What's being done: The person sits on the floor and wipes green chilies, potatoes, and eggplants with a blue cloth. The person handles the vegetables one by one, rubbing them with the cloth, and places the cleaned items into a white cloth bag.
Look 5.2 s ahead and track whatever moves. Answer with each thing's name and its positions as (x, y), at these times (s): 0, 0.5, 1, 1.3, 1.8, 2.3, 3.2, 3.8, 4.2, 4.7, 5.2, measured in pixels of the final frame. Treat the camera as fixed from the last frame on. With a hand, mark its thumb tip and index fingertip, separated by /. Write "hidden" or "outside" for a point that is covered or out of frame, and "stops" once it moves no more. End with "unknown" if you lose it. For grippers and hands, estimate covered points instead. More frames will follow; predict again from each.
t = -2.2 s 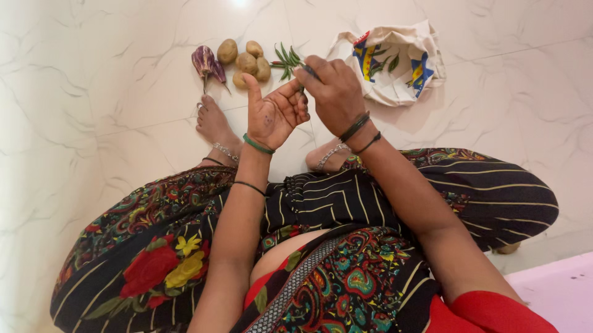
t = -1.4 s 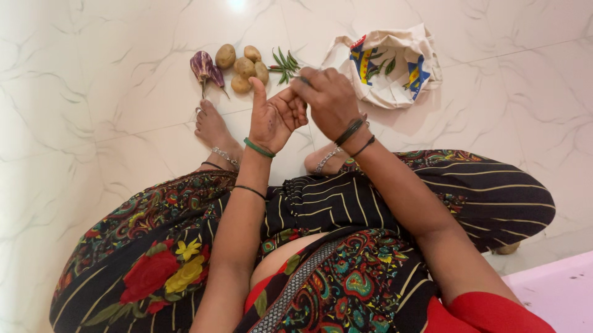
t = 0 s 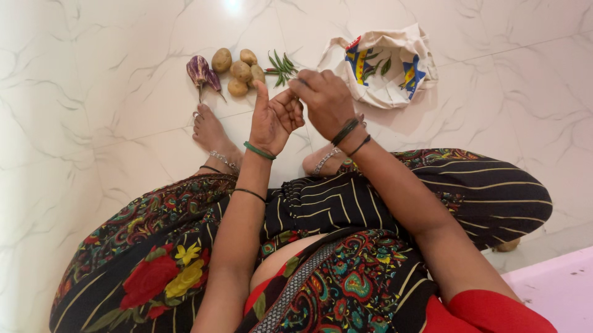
blue cloth: (303, 82) (305, 79) (308, 78) (298, 90) (304, 85) (303, 87) (321, 84) (364, 74) (394, 67) (311, 76) (266, 86)
green chili: (296, 95) (298, 95) (298, 95) (295, 95) (291, 95) (292, 95) (310, 68) (302, 67) stops
reddish green chili: hidden hidden hidden hidden hidden hidden hidden hidden (383, 49) (277, 64) (252, 91)
left hand: (254, 81)/(302, 94) (258, 83)/(303, 92) (261, 83)/(303, 91) (260, 82)/(299, 94) (287, 97)/(297, 92) (293, 100)/(297, 91) (266, 102)/(267, 96) (270, 97)/(276, 93) (271, 97)/(277, 94) (269, 92)/(265, 79) (249, 89)/(244, 80)
right hand: (304, 95)/(294, 82) (308, 93)/(295, 79) (310, 91)/(297, 76) (299, 103)/(290, 93) (303, 95)/(293, 84) (303, 98)/(291, 88) (314, 72)/(320, 71) (375, 75)/(371, 69) (393, 50)/(393, 46) (296, 67)/(288, 63) (262, 88)/(256, 79)

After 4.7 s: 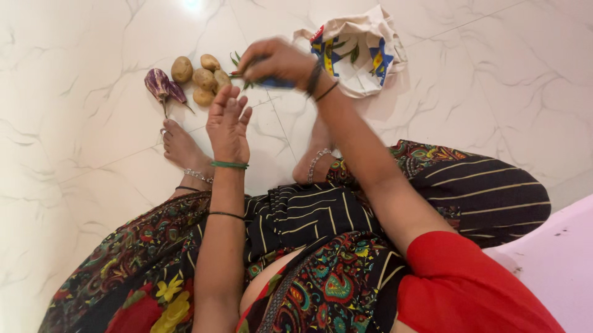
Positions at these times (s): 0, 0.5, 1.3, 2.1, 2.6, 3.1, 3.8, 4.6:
blue cloth: (271, 80) (228, 98) (231, 95) (222, 90) (220, 98) (224, 101) (247, 77) (336, 67)
reddish green chili: (235, 74) (216, 104) (219, 104) (221, 104) hidden hidden (241, 86) (217, 83)
left hand: (233, 103)/(228, 90) (214, 103)/(208, 95) (220, 104)/(216, 92) (226, 105)/(226, 94) (224, 106)/(217, 93) (225, 108)/(216, 91) (240, 91)/(244, 84) (223, 104)/(215, 90)
right hand: (254, 74)/(246, 71) (224, 100)/(216, 92) (229, 95)/(217, 88) (224, 93)/(214, 85) (221, 101)/(210, 93) (225, 106)/(210, 103) (247, 76)/(238, 66) (325, 65)/(336, 62)

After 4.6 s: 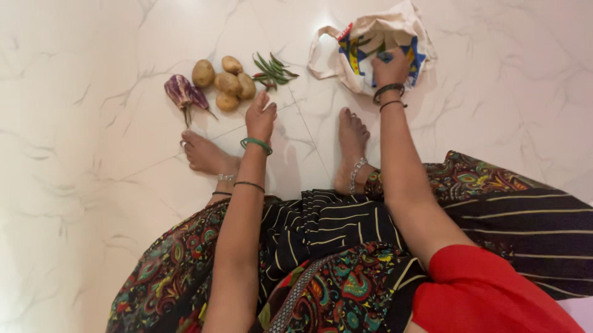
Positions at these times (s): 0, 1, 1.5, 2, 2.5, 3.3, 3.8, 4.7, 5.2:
blue cloth: (385, 58) (343, 45) (304, 65) (294, 88) (290, 86) (291, 84) (288, 85) (302, 102) (319, 77)
reddish green chili: (267, 84) hidden hidden hidden hidden hidden hidden (280, 84) (280, 84)
green chili: hidden (316, 28) (274, 78) (278, 72) (275, 73) (279, 83) hidden hidden (283, 89)
left hand: (273, 104)/(264, 91) (289, 84)/(296, 78) (274, 80)/(271, 73) (285, 82)/(274, 63) (285, 84)/(275, 65) (283, 85)/(275, 67) (283, 87)/(283, 72) (265, 114)/(257, 107) (239, 124)/(227, 118)
right hand: (373, 57)/(384, 54) (332, 28)/(331, 27) (312, 66)/(298, 62) (301, 85)/(289, 80) (297, 85)/(283, 77) (299, 86)/(282, 73) (294, 85)/(282, 73) (304, 100)/(301, 101) (364, 40)/(359, 34)

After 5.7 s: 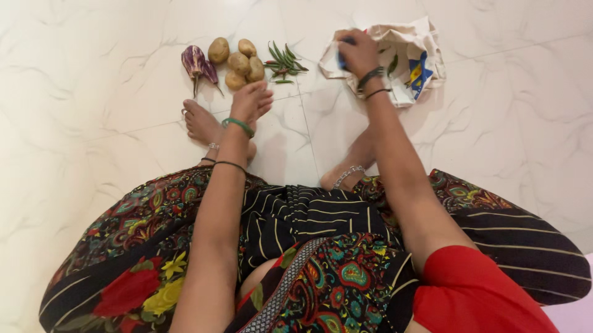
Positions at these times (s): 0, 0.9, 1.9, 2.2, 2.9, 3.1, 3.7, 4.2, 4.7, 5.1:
blue cloth: (344, 57) (262, 88) (270, 77) (276, 72) (282, 74) (294, 100) (297, 107) (288, 106) (293, 104) (299, 102)
green chili: hidden hidden hidden (276, 85) (282, 87) (281, 98) (287, 96) (285, 91) hidden hidden
green chili: (378, 59) (378, 59) (378, 59) (378, 59) (378, 59) (378, 59) (378, 59) (378, 59) (372, 64) (368, 67)
left hand: (264, 86)/(265, 84) (256, 67)/(263, 63) (275, 83)/(270, 65) (276, 83)/(275, 73) (280, 88)/(280, 85) (282, 100)/(279, 96) (264, 105)/(256, 99) (263, 103)/(260, 99) (266, 102)/(264, 96) (270, 97)/(269, 92)
right hand: (340, 43)/(339, 38) (269, 86)/(260, 76) (279, 74)/(273, 70) (281, 70)/(278, 65) (288, 76)/(283, 69) (285, 91)/(287, 93) (289, 92)/(289, 97) (278, 88)/(280, 84) (386, 67)/(395, 42) (358, 71)/(357, 66)

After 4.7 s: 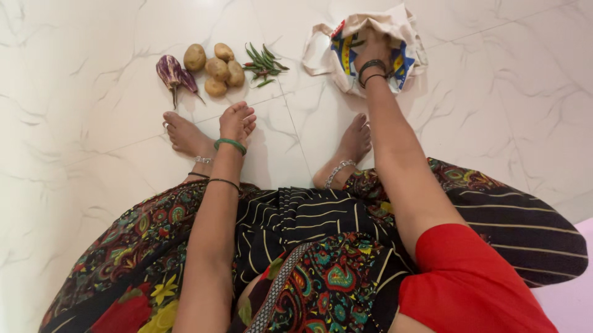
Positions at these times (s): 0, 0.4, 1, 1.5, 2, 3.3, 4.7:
blue cloth: (274, 106) (278, 104) (287, 100) (264, 80) (270, 97) (264, 97) (274, 84)
green chili: (338, 58) (336, 61) (285, 91) (258, 112) (243, 104) (202, 115) (214, 128)
left hand: (247, 107)/(244, 102) (249, 103)/(248, 98) (266, 86)/(265, 75) (265, 87)/(258, 72) (257, 90)/(248, 73) (260, 93)/(252, 72) (270, 91)/(271, 79)
right hand: (362, 56)/(367, 30) (335, 64)/(333, 59) (264, 80)/(261, 78) (274, 81)/(259, 76) (272, 88)/(260, 85) (265, 89)/(256, 83) (273, 80)/(266, 72)

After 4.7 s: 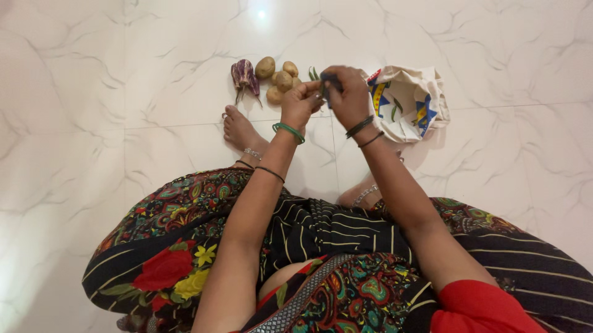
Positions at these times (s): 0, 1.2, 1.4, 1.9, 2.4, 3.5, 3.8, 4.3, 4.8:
blue cloth: (330, 86) (319, 92) (329, 80) (326, 79) (328, 80) (373, 87) (366, 87) (348, 88) (323, 90)
green chili: (393, 114) (393, 114) (393, 114) (393, 114) (393, 114) (393, 114) (401, 108) (344, 77) (305, 74)
left hand: (319, 94)/(323, 83) (313, 90)/(314, 79) (316, 91)/(320, 80) (314, 87)/(318, 77) (311, 90)/(317, 83) (296, 95)/(292, 84) (301, 92)/(299, 86) (316, 89)/(316, 83) (294, 78)/(296, 73)
right hand: (330, 83)/(327, 74) (320, 91)/(317, 81) (329, 78)/(328, 70) (326, 77)/(324, 68) (328, 76)/(326, 67) (372, 85)/(373, 78) (401, 110)/(405, 111) (349, 80)/(349, 79) (319, 82)/(317, 73)

